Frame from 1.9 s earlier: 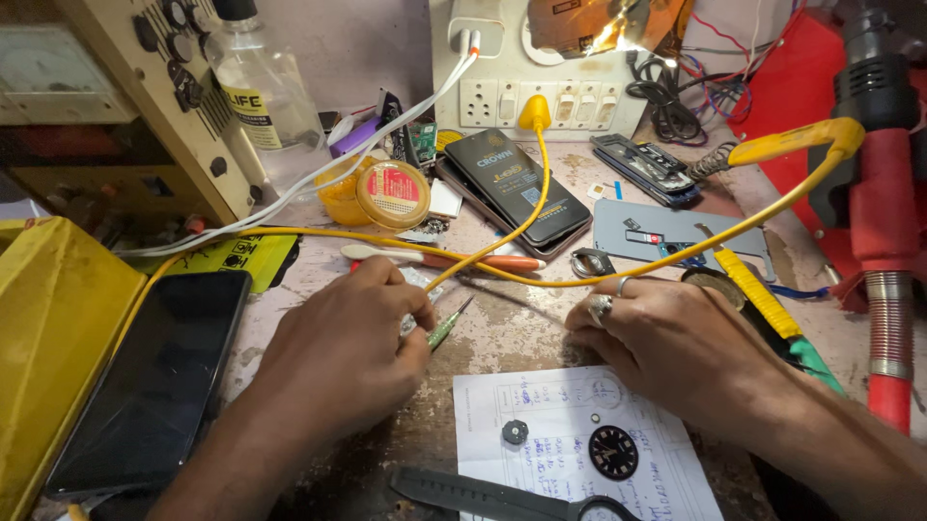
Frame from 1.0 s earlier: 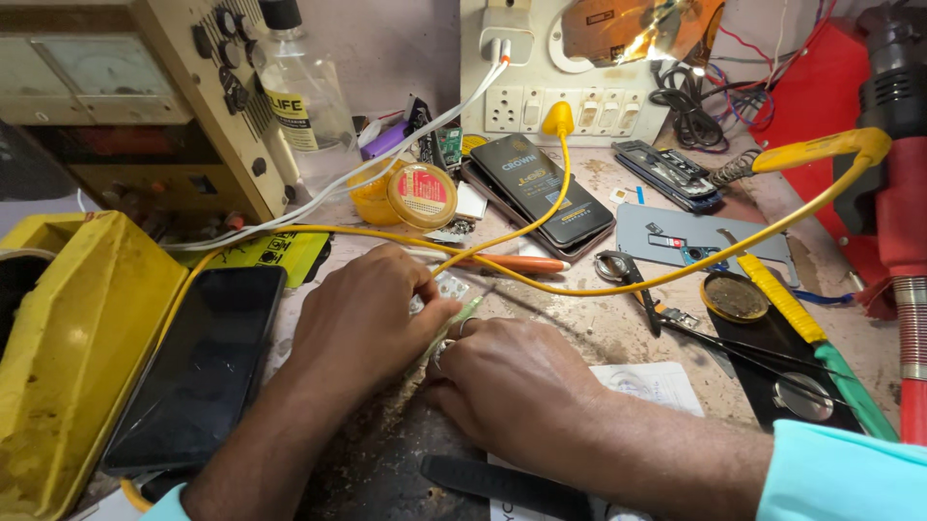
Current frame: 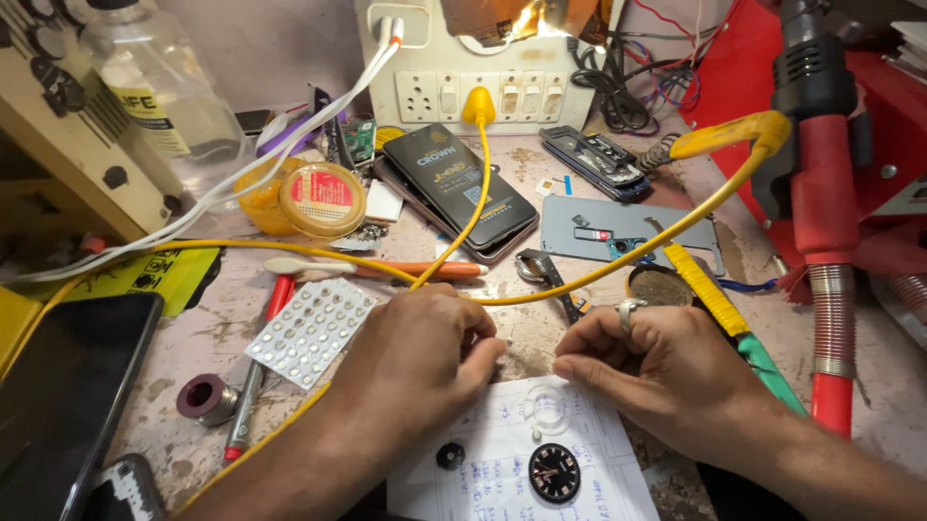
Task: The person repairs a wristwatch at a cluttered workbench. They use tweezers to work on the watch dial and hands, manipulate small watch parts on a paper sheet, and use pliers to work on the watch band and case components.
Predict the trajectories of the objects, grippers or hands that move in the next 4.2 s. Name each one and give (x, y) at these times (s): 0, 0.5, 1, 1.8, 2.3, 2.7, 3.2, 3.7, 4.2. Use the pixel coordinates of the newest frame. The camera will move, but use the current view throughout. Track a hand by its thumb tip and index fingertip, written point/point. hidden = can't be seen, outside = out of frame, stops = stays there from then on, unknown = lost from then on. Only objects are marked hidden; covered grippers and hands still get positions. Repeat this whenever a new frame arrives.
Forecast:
tiny watch crown with stem: hidden hidden (544, 367) hidden hidden (554, 355) stops
left hand: (500, 352)/(484, 344) (510, 338)/(500, 337) (498, 368)/(499, 356) (532, 374)/(536, 365) (525, 353)/(521, 349) (529, 367)/(537, 357) (534, 364)/(544, 358) (531, 362)/(543, 356) (525, 363)/(537, 356)
right hand: (568, 370)/(567, 372) (568, 355)/(562, 360) (578, 363)/(573, 364) (572, 345)/(577, 347) (569, 354)/(568, 353) (579, 370)/(569, 369) (572, 370)/(561, 366) stops

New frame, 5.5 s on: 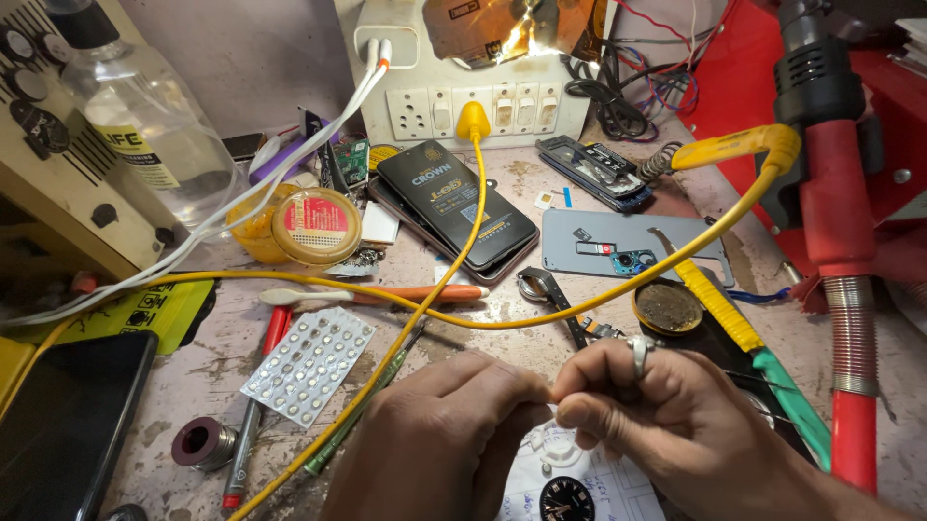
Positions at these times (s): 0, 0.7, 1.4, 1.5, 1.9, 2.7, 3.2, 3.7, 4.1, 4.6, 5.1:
tiny watch crown with stem: (552, 404) (553, 399) (549, 391) stops
left hand: (536, 416)/(534, 402) (538, 406)/(532, 396) (534, 399)/(528, 391) (537, 398)/(529, 393) (537, 393)/(528, 395) (562, 423)/(556, 401) (532, 374)/(520, 391) (540, 384)/(523, 395) (536, 376)/(519, 401) stops
right hand: (570, 412)/(568, 402) (566, 400)/(560, 405) (564, 410)/(558, 407) (567, 412)/(560, 411) (567, 406)/(568, 403) (572, 399)/(558, 424) (571, 387)/(554, 382) (571, 384)/(558, 407) (557, 406)/(555, 411) (569, 400)/(554, 398) (572, 400)/(551, 395)

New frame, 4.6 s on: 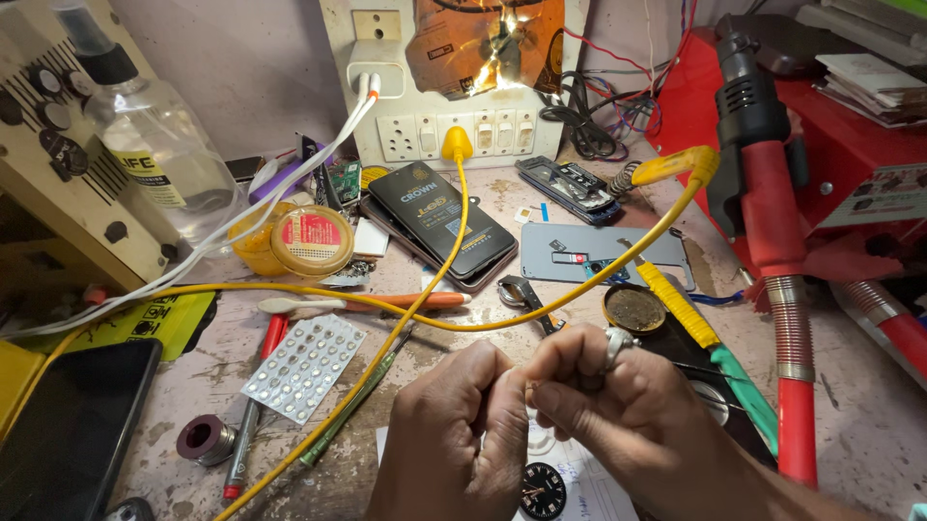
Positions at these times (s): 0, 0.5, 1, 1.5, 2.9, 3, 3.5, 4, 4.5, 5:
green-handled cutting pliers: hidden hidden hidden hidden outside outside (730, 498) (492, 300) (413, 319) (456, 383)
tiny watch crown with stem: (527, 386) (529, 385) (535, 386) (524, 365) hidden hidden hidden hidden hidden (513, 286)
left hand: (516, 374)/(507, 400) (516, 375)/(505, 403) (520, 372)/(501, 397) (514, 350)/(496, 384) (411, 273)/(403, 264) (419, 282)/(411, 266) (458, 321)/(464, 321) (291, 363)/(507, 308) (352, 400)/(446, 287) (504, 415)/(485, 257)
right hand: (549, 399)/(535, 399) (551, 399)/(532, 396) (548, 394)/(540, 401) (534, 379)/(534, 379) outside outside outside (611, 372)/(606, 357) (482, 362)/(476, 356) (549, 299)/(534, 275)

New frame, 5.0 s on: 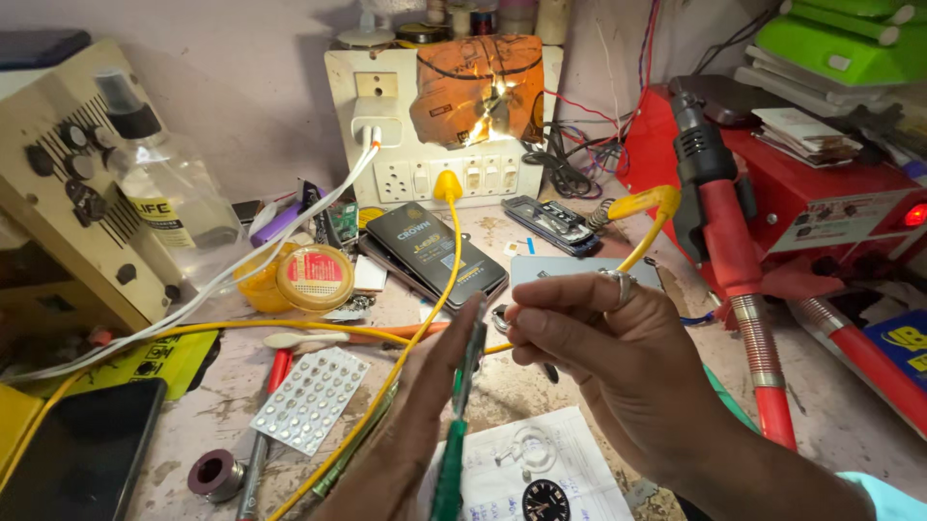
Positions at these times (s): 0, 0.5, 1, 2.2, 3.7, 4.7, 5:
green-handled cutting pliers: (461, 405) (482, 419) (492, 420) stops
tiny watch crown with stem: (507, 314) (511, 331) (520, 329) (535, 323) (526, 316) stops
left hand: (508, 431)/(482, 287) (507, 496)/(482, 328) (514, 500)/(494, 342) (479, 461)/(497, 352) (484, 465)/(505, 358) stops
right hand: (541, 325)/(526, 303) (539, 345)/(527, 328) (542, 340)/(530, 332) (552, 337)/(545, 324) (547, 333)/(535, 339) (551, 321)/(534, 347) (551, 318)/(533, 347)

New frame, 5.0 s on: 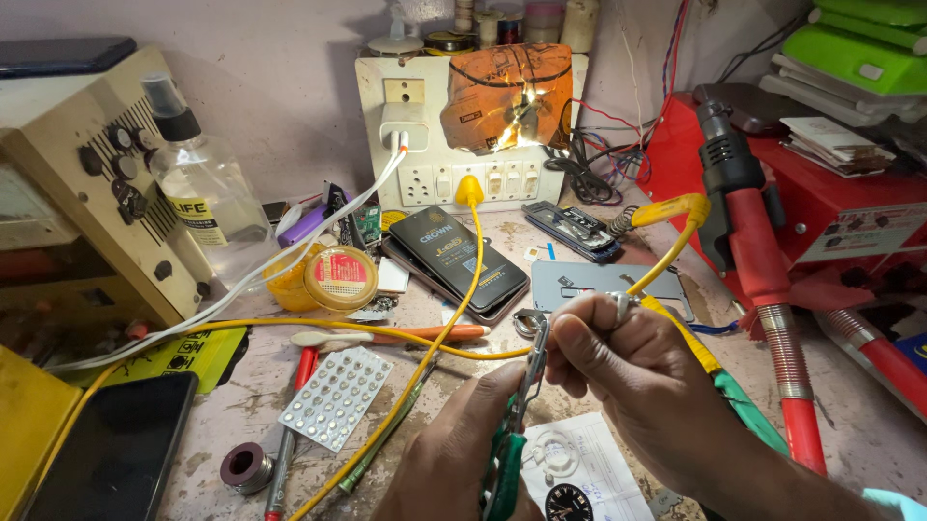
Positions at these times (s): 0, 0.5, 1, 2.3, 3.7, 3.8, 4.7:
tiny watch crown with stem: (549, 320) (546, 321) (556, 327) (539, 315) (537, 330) stops
left hand: (508, 472)/(522, 362) (517, 478)/(528, 374) (532, 475)/(552, 386) (528, 500)/(535, 375) (528, 491)/(531, 384) (526, 492)/(531, 383) (521, 489)/(525, 380)
right hand: (573, 324)/(554, 352) (560, 337)/(551, 343) (573, 329)/(583, 334) (559, 329)/(546, 342) (557, 339)/(553, 302) (554, 343)/(552, 301) (555, 336)/(550, 309)

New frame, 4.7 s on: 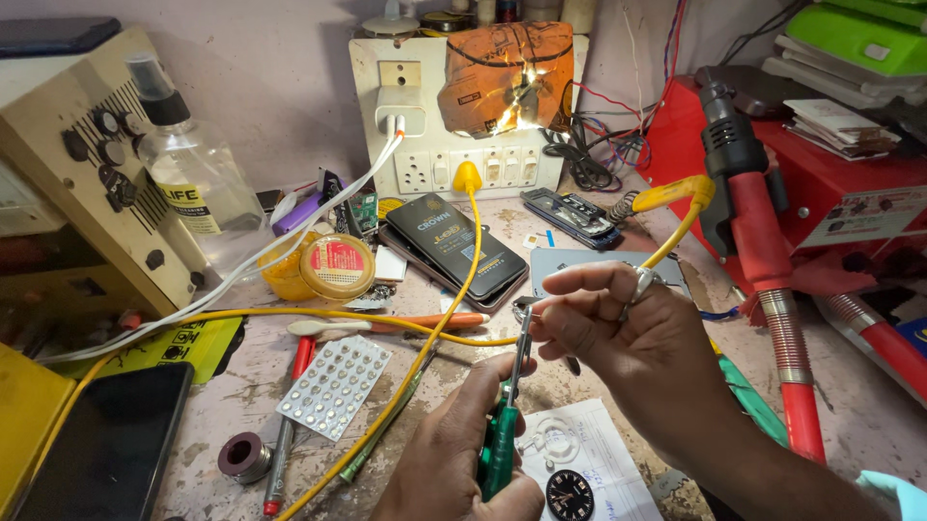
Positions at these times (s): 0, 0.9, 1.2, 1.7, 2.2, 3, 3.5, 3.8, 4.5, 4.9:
green-handled cutting pliers: (505, 405) (492, 418) (494, 425) (503, 455) (485, 432) (448, 427) (447, 436) (450, 438) (454, 428) (434, 405)
tiny watch crown with stem: (533, 317) (570, 404) (583, 433) (583, 433) (583, 433) (583, 433) (583, 433) (583, 433) (583, 433) (529, 375)
left hand: (521, 475)/(524, 368) (499, 500)/(502, 372) (501, 511)/(502, 377) outside/(521, 411) (487, 520)/(493, 383) (461, 502)/(443, 350) (451, 509)/(441, 363) (450, 515)/(444, 367) (463, 496)/(448, 357) (463, 458)/(428, 331)
right hand: (555, 323)/(549, 297) (583, 438)/(563, 415) (564, 388)/(545, 341) (575, 391)/(549, 367) (564, 365)/(545, 346) (539, 448)/(535, 436) (563, 387)/(539, 367) (560, 387)/(527, 372) (549, 369)/(528, 353) (545, 380)/(524, 357)

